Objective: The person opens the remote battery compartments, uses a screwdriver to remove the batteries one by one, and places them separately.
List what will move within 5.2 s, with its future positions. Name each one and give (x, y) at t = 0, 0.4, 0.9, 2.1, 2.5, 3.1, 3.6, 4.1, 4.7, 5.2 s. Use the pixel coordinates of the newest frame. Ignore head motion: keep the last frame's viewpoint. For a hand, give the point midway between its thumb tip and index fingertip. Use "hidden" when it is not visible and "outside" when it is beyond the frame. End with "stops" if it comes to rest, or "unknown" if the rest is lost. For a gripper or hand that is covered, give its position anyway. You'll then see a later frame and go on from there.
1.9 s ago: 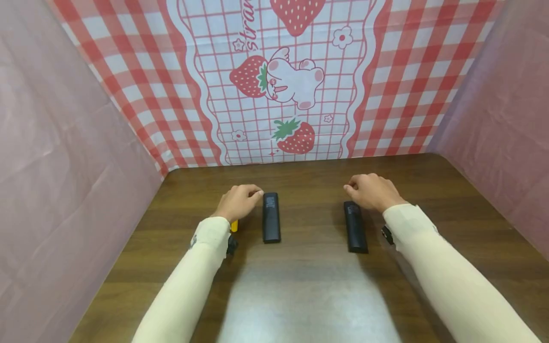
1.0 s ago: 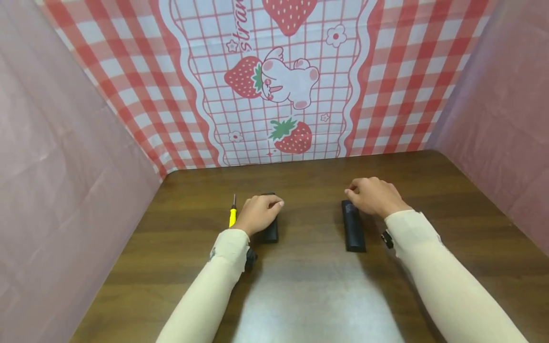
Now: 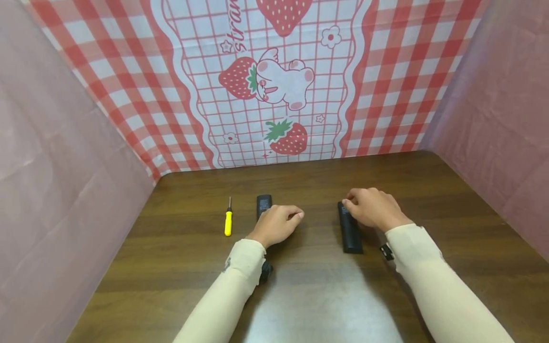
left hand: (308, 213) (309, 211) (316, 217) (330, 220) (333, 221) (341, 219) stops
right hand: (348, 200) (346, 203) (347, 209) (352, 219) (351, 219) (350, 222) (350, 227) (353, 229) (356, 226) (355, 219)

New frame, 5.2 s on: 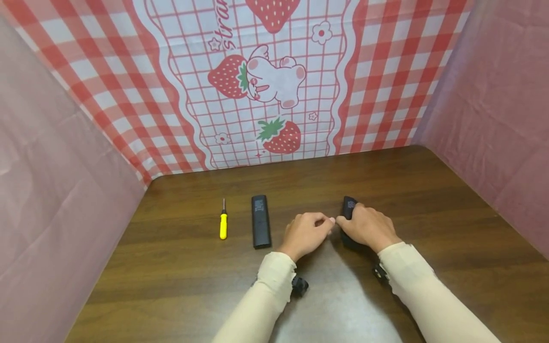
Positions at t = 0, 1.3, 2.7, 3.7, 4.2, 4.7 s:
left hand: (339, 220) (341, 210) (349, 208) (350, 207) (352, 206) (350, 199)
right hand: (351, 216) (355, 213) (346, 218) (344, 217) (349, 220) (360, 209)

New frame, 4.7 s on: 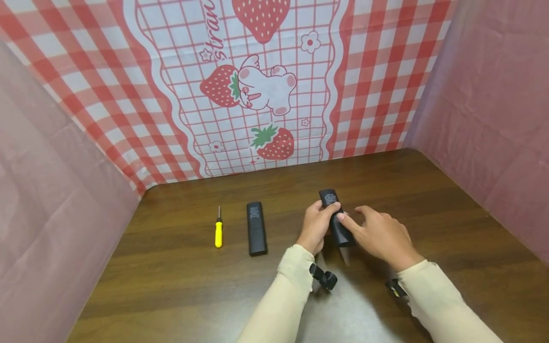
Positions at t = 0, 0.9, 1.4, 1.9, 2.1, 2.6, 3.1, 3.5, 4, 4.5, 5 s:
right hand: (353, 212) (347, 206) (336, 206) (338, 211) (337, 209) (337, 214) (333, 215) stops

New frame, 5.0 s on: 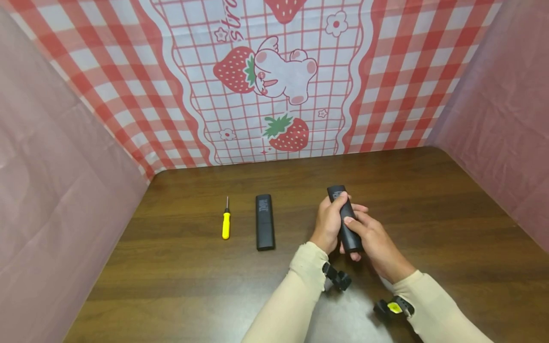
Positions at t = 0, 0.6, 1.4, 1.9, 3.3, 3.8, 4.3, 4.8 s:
black remote control: (345, 218) (345, 220) (341, 219) (334, 211) stops
black battery cover: hidden hidden hidden (348, 227) (351, 225) (354, 223) (362, 225) (372, 225)
left hand: (354, 196) (355, 196) (348, 194) (334, 189) stops
right hand: (346, 216) (347, 218) (347, 222) (345, 223) (350, 221) (354, 219) (363, 221) (373, 222)

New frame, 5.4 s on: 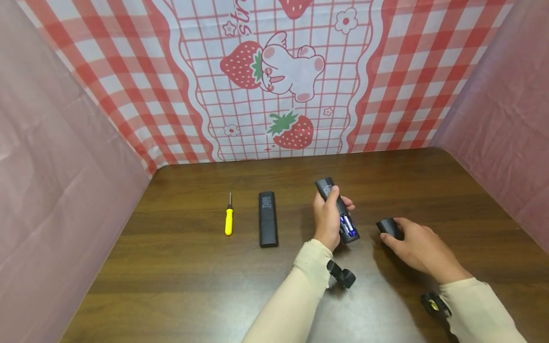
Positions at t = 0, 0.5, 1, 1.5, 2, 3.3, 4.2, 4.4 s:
right hand: (391, 226) (398, 224) (400, 225) (401, 227) (401, 227) (382, 212) (357, 198) (351, 196)

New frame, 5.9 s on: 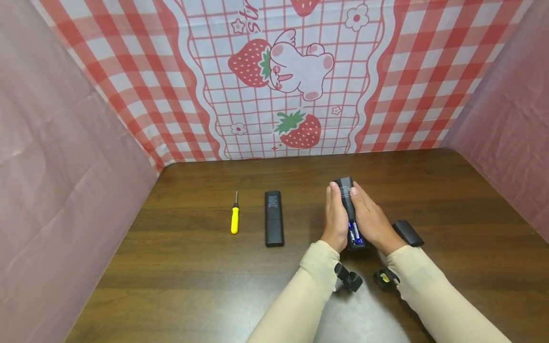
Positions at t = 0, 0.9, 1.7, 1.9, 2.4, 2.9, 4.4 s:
left hand: (343, 184) (349, 191) (323, 189) (317, 193) (292, 202) (255, 202) (240, 212)
right hand: (358, 186) (353, 195) (350, 194) (350, 195) (346, 197) (346, 199) (346, 192)

